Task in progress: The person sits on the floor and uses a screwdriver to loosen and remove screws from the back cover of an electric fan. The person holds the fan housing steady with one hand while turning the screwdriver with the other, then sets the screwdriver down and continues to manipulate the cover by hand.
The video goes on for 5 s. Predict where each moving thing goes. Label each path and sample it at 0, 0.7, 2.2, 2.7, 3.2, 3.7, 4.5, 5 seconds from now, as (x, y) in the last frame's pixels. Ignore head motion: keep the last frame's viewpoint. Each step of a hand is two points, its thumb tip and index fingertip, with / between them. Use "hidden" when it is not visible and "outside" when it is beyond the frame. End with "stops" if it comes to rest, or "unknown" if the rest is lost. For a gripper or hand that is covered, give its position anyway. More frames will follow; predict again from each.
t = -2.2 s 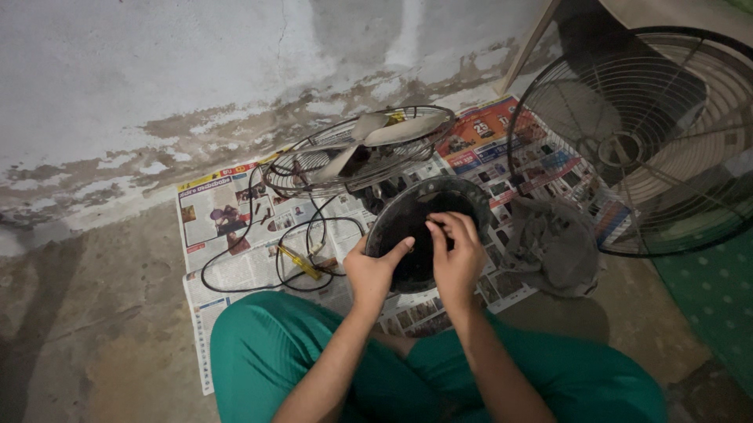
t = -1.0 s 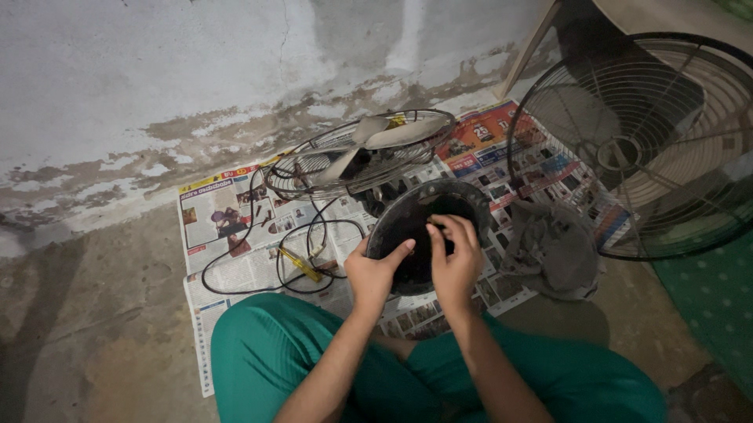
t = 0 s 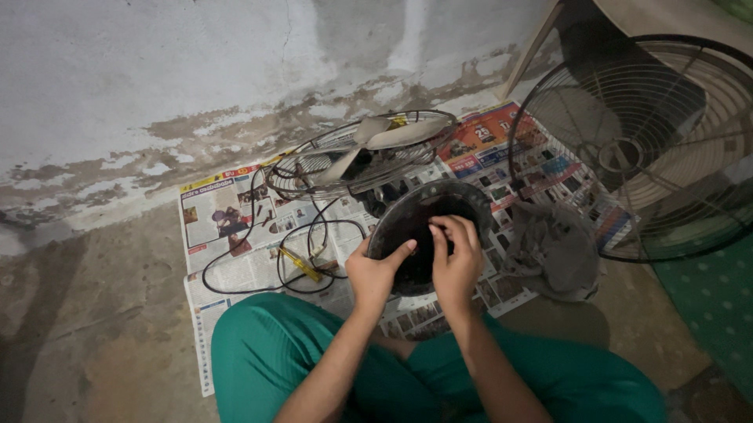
round black cover plate: (427, 242) (428, 243) (429, 243) (429, 242) (443, 234) (445, 236) (435, 228) (441, 241)
small metal screw: (429, 222) (428, 223) (433, 219) (449, 216) (410, 228) (266, 205) hidden hidden
right hand: (434, 229)/(435, 220) (430, 228)/(435, 220) (442, 227)/(444, 219) (458, 219)/(451, 216) (425, 226)/(420, 217) (268, 216)/(267, 208) (263, 240)/(259, 231) (495, 234)/(493, 225)

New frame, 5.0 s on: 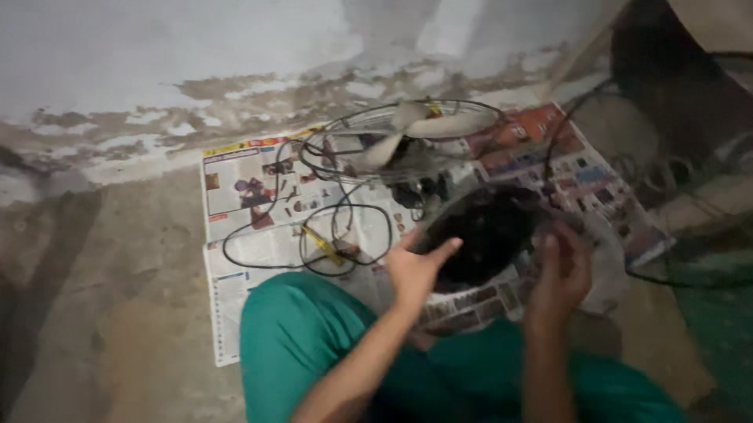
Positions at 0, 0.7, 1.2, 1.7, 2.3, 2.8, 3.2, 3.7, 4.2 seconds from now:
table fan with round black base: (447, 197) (444, 188) (445, 186) (446, 185) (450, 189) (460, 187) (468, 187) (467, 179) (465, 176)
round black cover plate: (485, 237) (468, 234) (471, 232) (472, 233) (476, 249) (555, 288) (571, 295) (565, 295) (594, 284)
left hand: (456, 240)/(435, 227) (441, 229)/(428, 232) (449, 228)/(438, 226) (443, 226)/(431, 224) (429, 222)/(422, 228) (430, 216)/(429, 220) (438, 213)/(434, 222) (420, 197)/(420, 220) (420, 197)/(421, 220)
right hand: (541, 237)/(538, 227) (515, 244)/(515, 232) (516, 243)/(515, 232) (522, 242)/(514, 233) (525, 250)/(508, 237) (549, 253)/(535, 237) (571, 256)/(556, 240) (573, 255)/(559, 241) (649, 265)/(636, 251)

